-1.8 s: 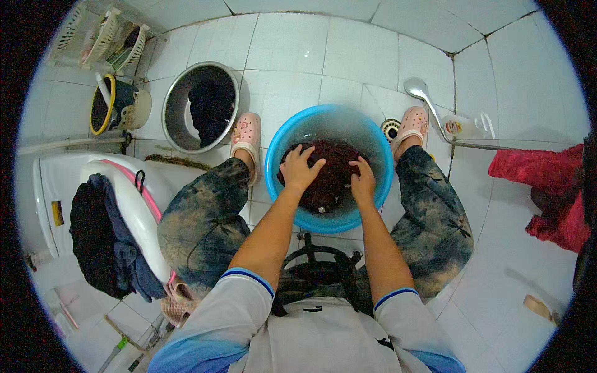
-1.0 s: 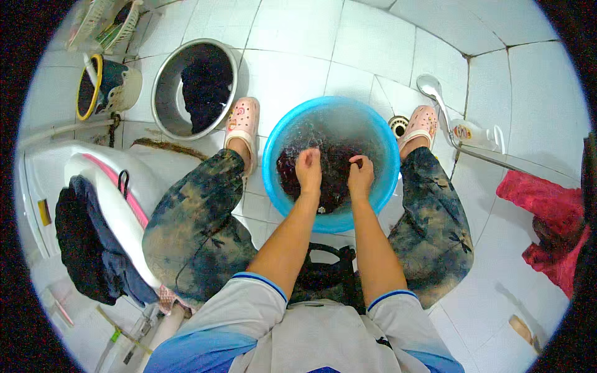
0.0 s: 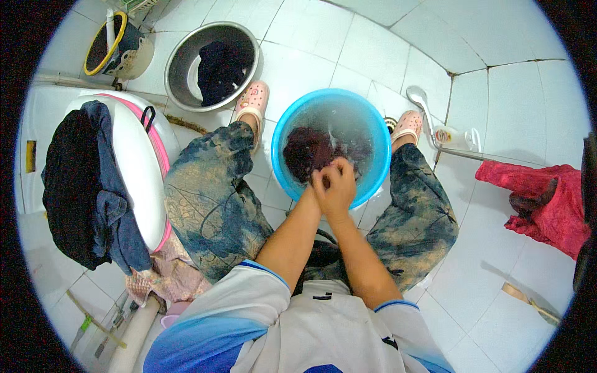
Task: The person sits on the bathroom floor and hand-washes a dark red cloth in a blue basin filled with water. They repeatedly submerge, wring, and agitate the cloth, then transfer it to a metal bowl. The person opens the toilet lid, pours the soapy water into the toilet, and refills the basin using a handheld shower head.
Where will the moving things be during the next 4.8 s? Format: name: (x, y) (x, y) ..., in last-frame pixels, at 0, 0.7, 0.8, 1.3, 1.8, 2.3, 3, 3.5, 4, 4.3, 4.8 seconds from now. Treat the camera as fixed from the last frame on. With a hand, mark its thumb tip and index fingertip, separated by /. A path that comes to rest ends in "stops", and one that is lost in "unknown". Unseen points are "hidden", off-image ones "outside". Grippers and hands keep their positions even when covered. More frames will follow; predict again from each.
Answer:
dark red cloth: (315, 159) (336, 156) (335, 154) (319, 150) (336, 169) (328, 159) (350, 171) (338, 163) (339, 166) (340, 169) (382, 167)
left hand: (321, 149)/(335, 148) (317, 136)/(335, 136) (311, 133)/(334, 133) (333, 145)/(341, 145) (339, 164)/(346, 161) (314, 145)/(327, 146) (343, 184)/(349, 169) (324, 143)/(319, 147) (336, 142)/(337, 135) (341, 151)/(349, 144) (355, 183)/(357, 161)
right hand: (319, 176)/(327, 168) (359, 170)/(365, 156) (357, 175)/(362, 160) (354, 145)/(354, 146) (353, 156)/(366, 139) (321, 168)/(330, 159) (374, 140)/(350, 140) (370, 151)/(369, 135) (360, 161)/(361, 149) (347, 161)/(358, 138) (440, 155)/(450, 143)

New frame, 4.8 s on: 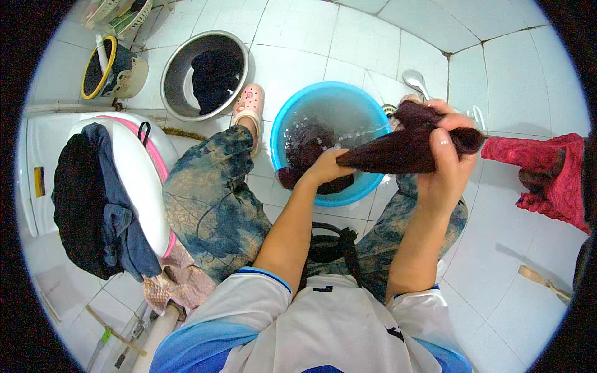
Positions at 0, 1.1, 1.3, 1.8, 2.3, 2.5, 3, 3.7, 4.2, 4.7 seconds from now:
dark red cloth: (378, 154) (337, 158) (329, 168) (337, 156) (332, 157) (329, 164) (336, 153) (327, 160) (326, 158) (319, 150)
left hand: (356, 173)/(357, 151) (328, 138)/(316, 119) (321, 146)/(321, 122) (314, 132)/(325, 131) (321, 132)/(314, 123) (320, 144)/(315, 126) (314, 123)/(328, 127) (319, 145)/(308, 126) (318, 134)/(324, 135) (301, 128)/(294, 120)
right hand: (431, 132)/(442, 118) (360, 129)/(368, 126) (338, 146)/(346, 134) (305, 157)/(311, 148) (350, 129)/(362, 125) (339, 142)/(350, 132) (301, 155)/(309, 147) (343, 136)/(349, 127) (330, 123)/(335, 128) (341, 170)/(349, 170)

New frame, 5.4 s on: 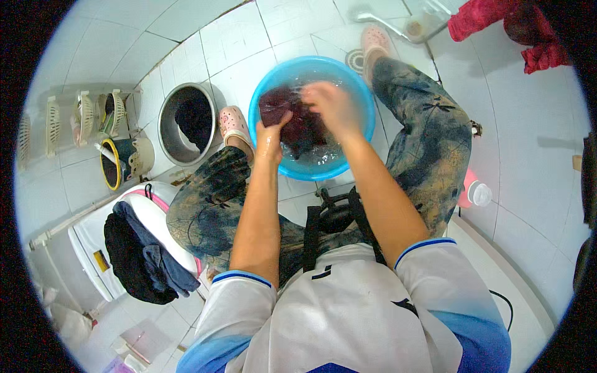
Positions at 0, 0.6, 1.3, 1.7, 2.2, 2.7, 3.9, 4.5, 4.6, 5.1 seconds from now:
dark red cloth: (297, 119) (270, 100) (315, 117) (315, 122) (304, 117) (300, 116) (285, 128) (279, 125) (285, 126) (305, 127)
left hand: (290, 113)/(285, 105) (215, 81)/(243, 59) (250, 135)/(256, 128) (303, 120)/(302, 120) (249, 104)/(261, 99) (282, 102)/(281, 80) (239, 87)/(243, 91) (231, 100)/(231, 104) (236, 98)/(233, 103) (301, 132)/(294, 116)
right hand: (313, 96)/(311, 93) (310, 126)/(317, 98) (362, 94)/(355, 88) (339, 102)/(330, 95) (350, 96)/(354, 93) (316, 94)/(313, 86) (303, 76)/(303, 79) (307, 122)/(314, 111) (317, 118)/(324, 114) (311, 102)/(310, 102)

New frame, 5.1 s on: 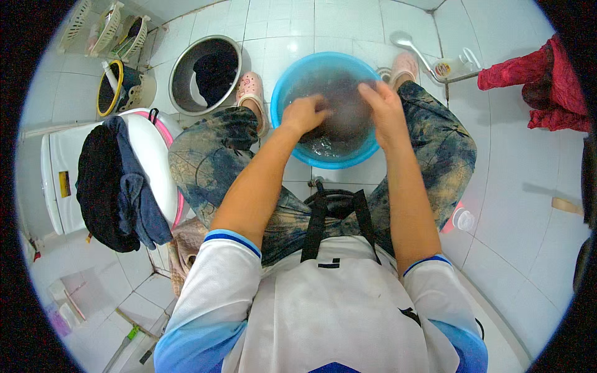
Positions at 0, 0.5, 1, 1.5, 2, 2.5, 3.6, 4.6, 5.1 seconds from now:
dark red cloth: (340, 110) (350, 61) (339, 73) (331, 117) (327, 122) (337, 111) (345, 105) (409, 118) (400, 50)
left hand: (329, 115)/(325, 100) (318, 12)/(324, 0) (318, 49)/(318, 47) (316, 123)/(315, 100) (320, 127)/(315, 121) (327, 120)/(324, 110) outside (372, 60)/outside (376, 46)/outside
right hand: (366, 86)/(363, 87) outside (359, 42)/(359, 31) (346, 122)/(351, 108) (338, 125)/(341, 121) (358, 96)/(359, 101) (415, 43)/(397, 42) unknown

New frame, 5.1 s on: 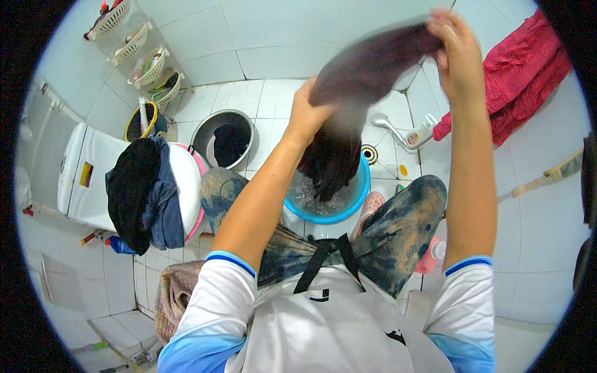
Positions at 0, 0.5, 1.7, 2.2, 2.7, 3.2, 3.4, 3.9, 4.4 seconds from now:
dark red cloth: (347, 103) (339, 133) (331, 157) (341, 135) (345, 127) (329, 149) (324, 158) (322, 167) (348, 132)
left hand: (340, 106)/(337, 79) (336, 115)/(339, 97) (343, 122)/(339, 120) (341, 97)/(344, 99) (352, 97)/(357, 95) (345, 133)/(344, 124) (341, 138)/(338, 130) (337, 142)/(333, 133) (321, 180)/(338, 190)
right hand: (429, 20)/(426, 15) (366, 125)/(363, 105) (327, 152)/(325, 146) (340, 135)/(337, 131) (352, 125)/(336, 125) (313, 147)/(315, 142) (307, 148)/(310, 144) (303, 152)/(310, 151) (361, 110)/(356, 111)

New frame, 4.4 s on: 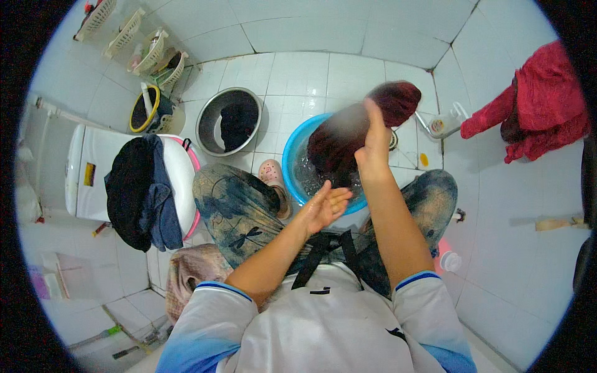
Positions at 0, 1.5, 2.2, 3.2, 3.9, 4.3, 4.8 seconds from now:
dark red cloth: (354, 129) (326, 167) (350, 182) (358, 191) (353, 199) (364, 185) (383, 161)
left hand: (323, 179)/(343, 189) (334, 147)/(327, 151) (331, 160)/(317, 159) (349, 154)/(351, 157) (342, 175)/(327, 166) (320, 99)/(329, 112) (349, 129)/(357, 142)
right hand: (372, 103)/(365, 102) (319, 194)/(320, 169) (346, 160)/(333, 155) (362, 163)/(339, 168) (343, 175)/(339, 165) (350, 146)/(325, 144) (363, 117)/(330, 115)

